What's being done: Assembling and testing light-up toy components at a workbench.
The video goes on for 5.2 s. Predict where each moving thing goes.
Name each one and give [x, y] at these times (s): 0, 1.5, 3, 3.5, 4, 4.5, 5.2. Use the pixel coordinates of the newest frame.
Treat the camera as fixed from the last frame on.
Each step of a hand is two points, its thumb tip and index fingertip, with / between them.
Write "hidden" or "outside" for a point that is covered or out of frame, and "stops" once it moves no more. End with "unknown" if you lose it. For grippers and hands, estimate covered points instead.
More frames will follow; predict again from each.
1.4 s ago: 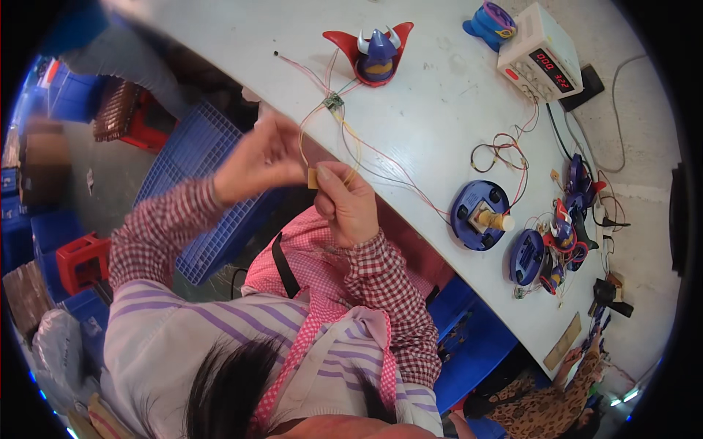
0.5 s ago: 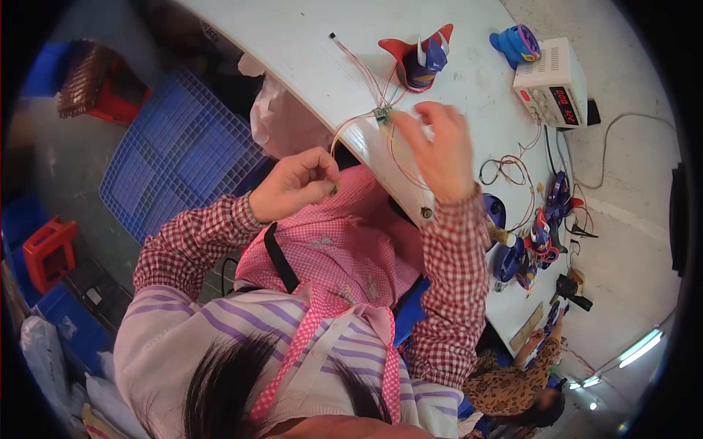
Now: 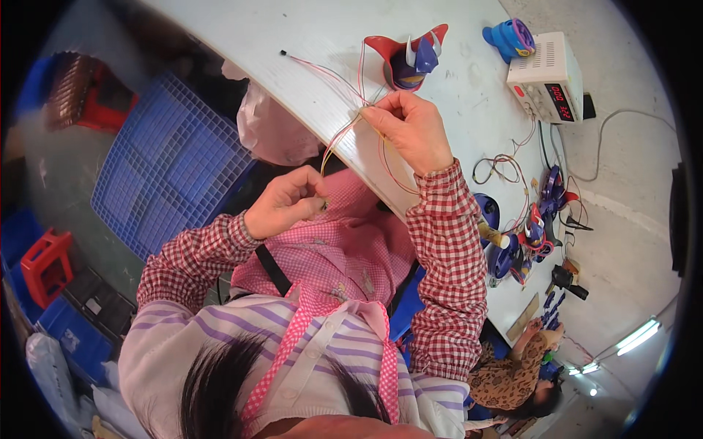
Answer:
small circuit boards with wires and speaker: [367, 112] [357, 104] [364, 97] [372, 110] [376, 115] [373, 112] [372, 109]
left hand: [320, 207]/[325, 196] [302, 167]/[305, 156] [325, 173]/[333, 162] [330, 184]/[337, 173] [337, 189]/[346, 177] [340, 184]/[348, 179] [340, 182]/[346, 178]
right hand: [368, 111]/[378, 117] [362, 90]/[369, 105] [416, 226]/[426, 216] [397, 205]/[410, 196] [385, 204]/[375, 198] [348, 198]/[352, 189] [349, 198]/[352, 193]

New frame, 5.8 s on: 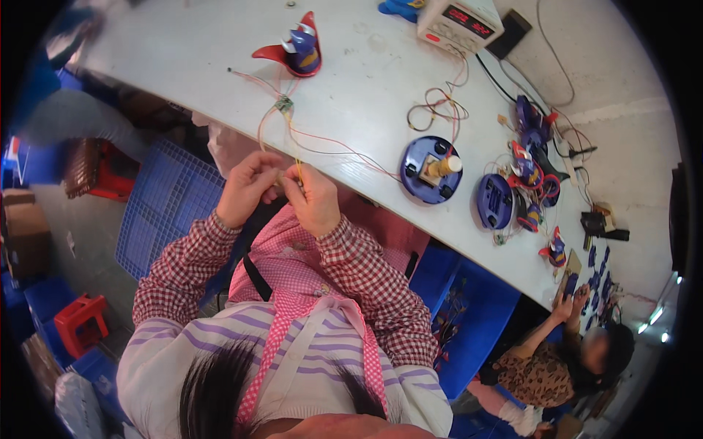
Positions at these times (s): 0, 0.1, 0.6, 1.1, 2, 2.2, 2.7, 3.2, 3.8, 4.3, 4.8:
purple horned toy head with red collar: [300, 50] [300, 50] [300, 50] [300, 50] [339, 61] [401, 115] [386, 108] outside stops
round purple toy base: [429, 170] [429, 170] [442, 174] [423, 168] [437, 162] [437, 162] [421, 134] [211, 9] hidden hidden hidden
small circuit boards with wires and speaker: [283, 104] [286, 104] [283, 107] [283, 107] [363, 122] [432, 143] [397, 160] hidden hidden hidden hidden
wired test plug with yellow handle: [440, 168] [440, 168] [449, 167] [482, 144] [468, 139] stops
purple horned toy head with red collar: [531, 215] [531, 215] [531, 215] [531, 215] [531, 215] [531, 215] [531, 215] [531, 215] [528, 214] [543, 251] [576, 273]
round purple toy base: [494, 202] [494, 202] [494, 202] [494, 202] [494, 202] [494, 202] [494, 202] [494, 202] [494, 202] [462, 218] [313, 126]
small circuit boards with wires and speaker: hidden hidden hidden hidden hidden hidden [498, 238] [498, 238] [498, 238] [498, 248] [500, 255]
left hand: [275, 173]/[280, 166] [273, 168]/[277, 153] [425, 202]/[438, 141] [401, 180]/[404, 130] [337, 73]/[345, 66] [396, 133]/[406, 123] [369, 133]/[380, 105] [206, 0]/outside [474, 186]/[462, 159] [451, 191]/[451, 176] [289, 96]/[296, 84]
right hand: [282, 186]/[288, 172] [287, 192]/[298, 172] [442, 175]/[454, 160] [484, 139]/[492, 136] [365, 126]/[370, 122] [431, 150]/[433, 146] [406, 109]/[425, 97] [488, 214]/[499, 207] [515, 209]/[536, 213] [546, 267]/[535, 253] [573, 297]/[577, 254]

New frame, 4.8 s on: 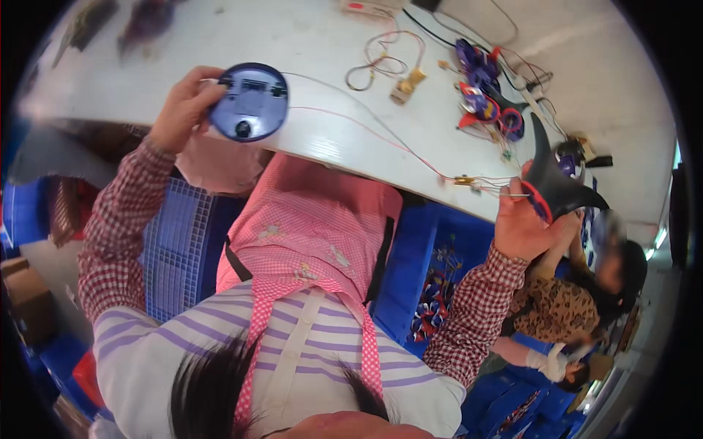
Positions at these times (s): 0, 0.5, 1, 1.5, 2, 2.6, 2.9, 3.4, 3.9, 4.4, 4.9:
wired test plug with yellow handle: [408, 87] [408, 87] [408, 87] [408, 87] [408, 87] [385, 84] [378, 87] [376, 95] [381, 92] stops
purple horned toy head with red collar: [555, 184] [279, 112] [237, 116] [276, 28] [268, 49] stops
round purple toy base: [248, 102] [345, 84] [343, 76] [343, 76] [352, 83] [364, 101] [365, 103] [371, 105] [371, 98] stops
small circuit boards with wires and speaker: [461, 180] [350, 176] [224, 181] [247, 81] hidden hidden hidden hidden [250, 95] [253, 98] [255, 107]
left hand: [227, 85]/[233, 75] [326, 74]/[330, 69] [363, 46]/[380, 32] [216, 93]/[217, 79] [324, 63]/[320, 53] [356, 70]/[352, 70] [357, 70]/[354, 71] [359, 75]/[353, 76] [303, 168]/[304, 152] [275, 172]/[277, 162] [273, 187]/[275, 176]
right hand: [560, 212]/[551, 167] [304, 154]/[303, 81] [246, 166]/[269, 95] [260, 48]/[296, 30] [413, 69]/[434, 60] [379, 84]/[386, 74] [372, 89]/[380, 78] [369, 101]/[377, 87] [382, 109]/[394, 92] [304, 187]/[304, 179] [283, 183]/[282, 177]

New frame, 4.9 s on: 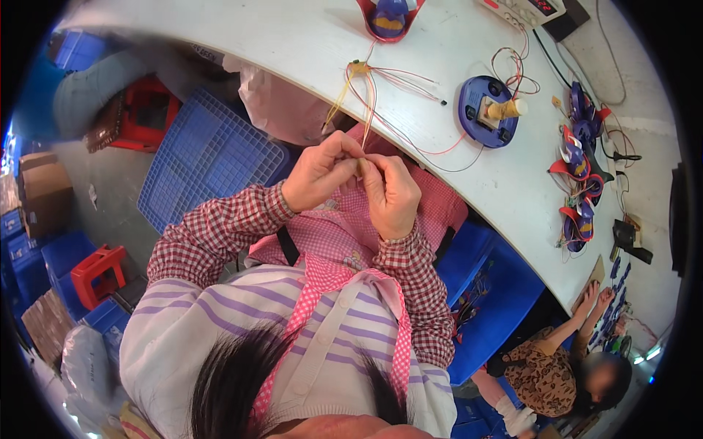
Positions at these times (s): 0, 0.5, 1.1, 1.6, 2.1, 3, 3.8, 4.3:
small circuit boards with wires and speaker: [358, 69] [354, 65] [356, 62] [350, 66] [349, 67] [344, 61] stops
left hand: [353, 165]/[359, 154] [352, 62]/[359, 45] [353, 62]/[359, 52] [321, 134]/[312, 109] [337, 148]/[345, 146] [373, 151]/[373, 154] [368, 153]/[369, 156] [369, 156]/[375, 153]
right hand: [367, 166]/[367, 159] [385, 157]/[378, 148] [385, 151]/[379, 144] [385, 153]/[377, 146] [407, 146]/[402, 137] [387, 165]/[392, 150] [383, 167]/[387, 158] [388, 165]/[390, 156]

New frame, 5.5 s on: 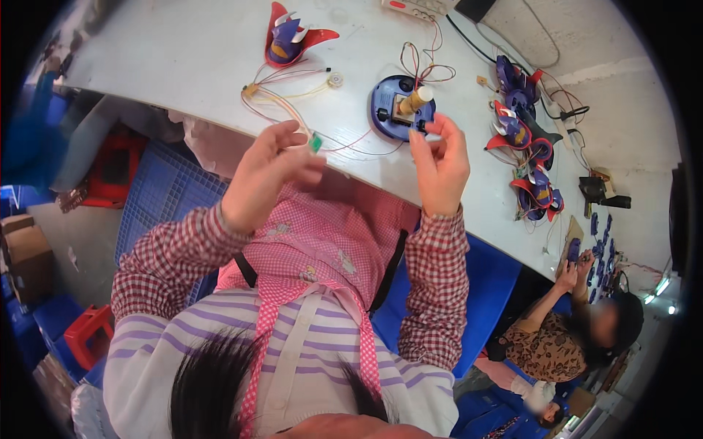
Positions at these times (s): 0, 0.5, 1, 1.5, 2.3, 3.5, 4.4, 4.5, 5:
wired test plug with yellow handle: [412, 103] [418, 101] [459, 109] stops
purple horned toy head with red collar: [287, 42] [287, 42] [284, 36] [300, 38] [402, 76] outside stops
round purple toy base: [401, 108] [407, 100] [397, 112] [397, 112] [397, 112] outside hidden hidden hidden
small circuit boards with wires and speaker: [252, 90] [252, 89] [252, 89] [264, 81] [420, 118] hidden hidden hidden hidden
purple horned toy head with red collar: [510, 127] [510, 127] [510, 127] [510, 127] [510, 127] [510, 127] [508, 144] [501, 161] [458, 169]
purple horned toy head with red collar: [539, 146] [539, 146] [539, 146] [539, 146] [539, 146] [539, 146] [539, 146] [539, 146] [512, 152]
left hand: [317, 137]/[307, 108] [405, 141]/[401, 71] [310, 61]/[280, 12] [295, 56]/[296, 24] [395, 91]/[400, 61] [152, 9]/[137, 15] [473, 200]/[470, 174] [483, 199]/[483, 172] [466, 187]/[452, 155]
right hand: [414, 133]/[432, 116] [401, 107]/[408, 97] [461, 100]/[474, 102] [258, 93]/[253, 82] [428, 98]/[435, 90] [493, 159]/[504, 149] [492, 160]/[525, 141] [479, 174]/[516, 157] [524, 151]/[543, 153]

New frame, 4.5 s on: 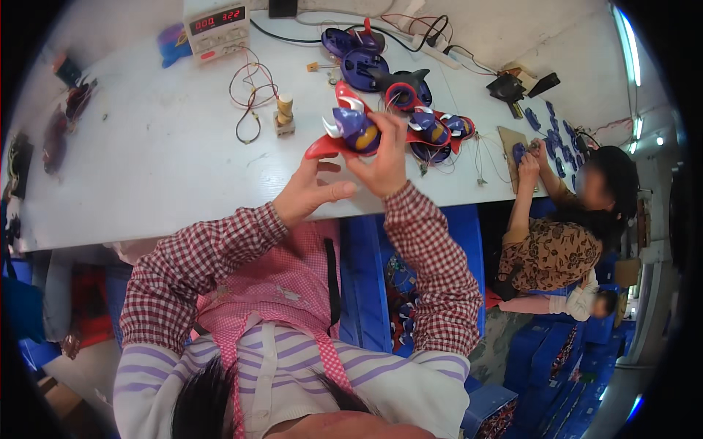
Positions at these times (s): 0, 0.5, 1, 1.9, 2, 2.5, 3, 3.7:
purple horned toy head with red collar: [354, 130] [315, 166] [297, 176] [290, 159] [291, 166] [282, 220] [276, 227] [195, 286]
purple horned toy head with red collar: [405, 91] [379, 111] [405, 112] [452, 94] [471, 76] [415, 102] hidden hidden
round purple toy base: [365, 70] [365, 70] [365, 70] [365, 70] [365, 70] [365, 70] [348, 63] [380, 89]
left hand: [348, 178]/[343, 151] [327, 177]/[312, 154] [311, 183]/[302, 161] [307, 166]/[298, 147] [308, 175]/[299, 151] [298, 246]/[297, 201] [309, 243]/[293, 205] [203, 316]/[199, 248]
right hand: [344, 154]/[367, 115] [382, 103]/[408, 90] [437, 71]/[439, 67] [447, 118]/[432, 75] [466, 102]/[455, 59] [425, 108]/[406, 78] [314, 39]/[304, 33] [406, 75]/[403, 68]

